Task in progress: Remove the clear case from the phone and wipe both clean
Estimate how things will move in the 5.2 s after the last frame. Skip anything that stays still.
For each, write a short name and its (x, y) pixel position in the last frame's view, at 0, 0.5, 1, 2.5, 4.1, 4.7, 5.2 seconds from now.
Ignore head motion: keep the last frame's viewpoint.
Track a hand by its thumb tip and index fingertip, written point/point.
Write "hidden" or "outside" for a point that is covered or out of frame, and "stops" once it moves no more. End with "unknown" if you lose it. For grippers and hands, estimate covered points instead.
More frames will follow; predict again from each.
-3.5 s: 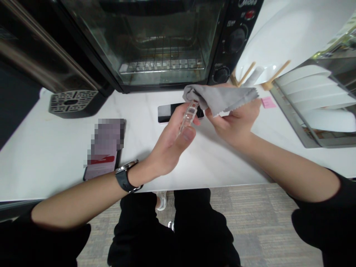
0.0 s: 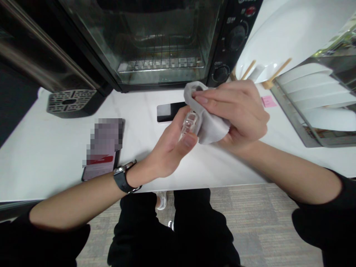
clear phone case: (189, 125) (185, 134) (188, 120) (186, 129) (179, 133) (181, 127) (180, 130)
gray cleaning cloth: (206, 115) (206, 109) (207, 105) (203, 98) (198, 111) (184, 135) (194, 118)
left hand: (192, 138)/(205, 112) (198, 144)/(212, 113) (180, 138)/(199, 106) (190, 102)/(200, 121) (190, 110)/(194, 128) (186, 114)/(179, 129) (186, 117)/(182, 130)

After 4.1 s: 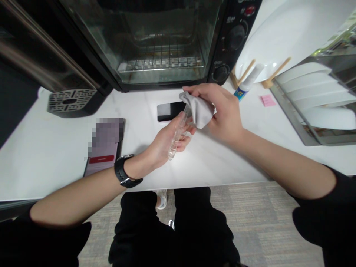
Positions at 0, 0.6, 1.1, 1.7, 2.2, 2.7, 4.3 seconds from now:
gray cleaning cloth: (198, 110) (185, 133) (194, 117) (201, 105) (182, 139) (190, 121) (188, 123)
left hand: (191, 109)/(194, 127) (186, 113)/(179, 128) (186, 116)/(182, 129) (185, 112)/(195, 125) unknown
right hand: (189, 112)/(188, 101) (185, 139)/(174, 136) (189, 119)/(181, 109) (195, 102)/(191, 96) (189, 151)/(173, 149) (186, 125)/(175, 115) (189, 127)/(176, 117)

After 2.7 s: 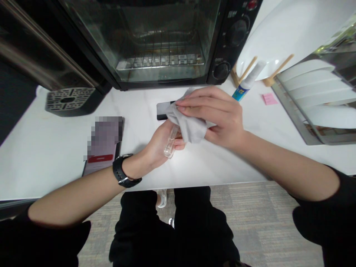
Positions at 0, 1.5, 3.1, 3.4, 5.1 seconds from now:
gray cleaning cloth: (189, 120) (188, 122) (177, 136) (189, 116) (188, 115)
right hand: (185, 123)/(174, 113) (188, 126)/(175, 116) (186, 144)/(168, 139) (193, 115)/(181, 103) (191, 120)/(176, 108)

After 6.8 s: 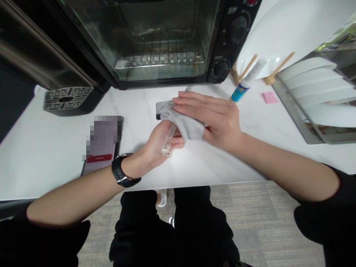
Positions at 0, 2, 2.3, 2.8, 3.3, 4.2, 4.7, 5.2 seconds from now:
gray cleaning cloth: (184, 120) (191, 111) (195, 102) (171, 139) (187, 125) (196, 104) (169, 147) (186, 125)
right hand: (187, 122)/(169, 112) (189, 115)/(179, 98) (193, 102)/(186, 89) (185, 148)/(163, 146) (185, 124)/(172, 115) (191, 107)/(187, 90) (179, 150)/(162, 148) (187, 127)/(172, 120)

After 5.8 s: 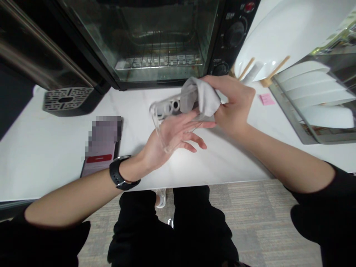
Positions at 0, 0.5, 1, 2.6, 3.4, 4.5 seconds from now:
clear phone case: (172, 122) (190, 93) (142, 93) hidden (192, 116) (194, 103)
gray cleaning cloth: (200, 97) (198, 110) (200, 108) (207, 119) (205, 100) (214, 83)
left hand: (193, 116)/(204, 117) (201, 125)/(187, 84) (184, 108)/(188, 99) unknown
right hand: (201, 93)/(194, 84) (189, 116)/(188, 117) (188, 106)/(190, 108) (211, 130)/(198, 106) (201, 118)/(195, 90) (214, 99)/(199, 101)

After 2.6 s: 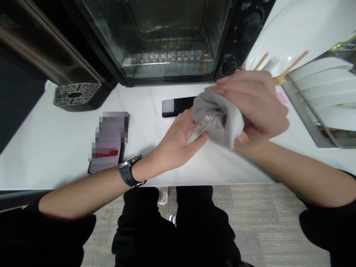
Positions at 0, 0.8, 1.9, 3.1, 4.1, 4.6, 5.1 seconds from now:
clear phone case: hidden (200, 114) (203, 100) (196, 114) (190, 129) (192, 120) (200, 122)
gray cleaning cloth: (220, 116) (217, 96) (225, 78) (223, 80) (219, 92) (216, 95) (213, 98)
right hand: (223, 128)/(211, 102) (211, 115)/(208, 85) (224, 96)/(207, 98) (223, 84)/(208, 89) (223, 86)/(207, 73) unknown

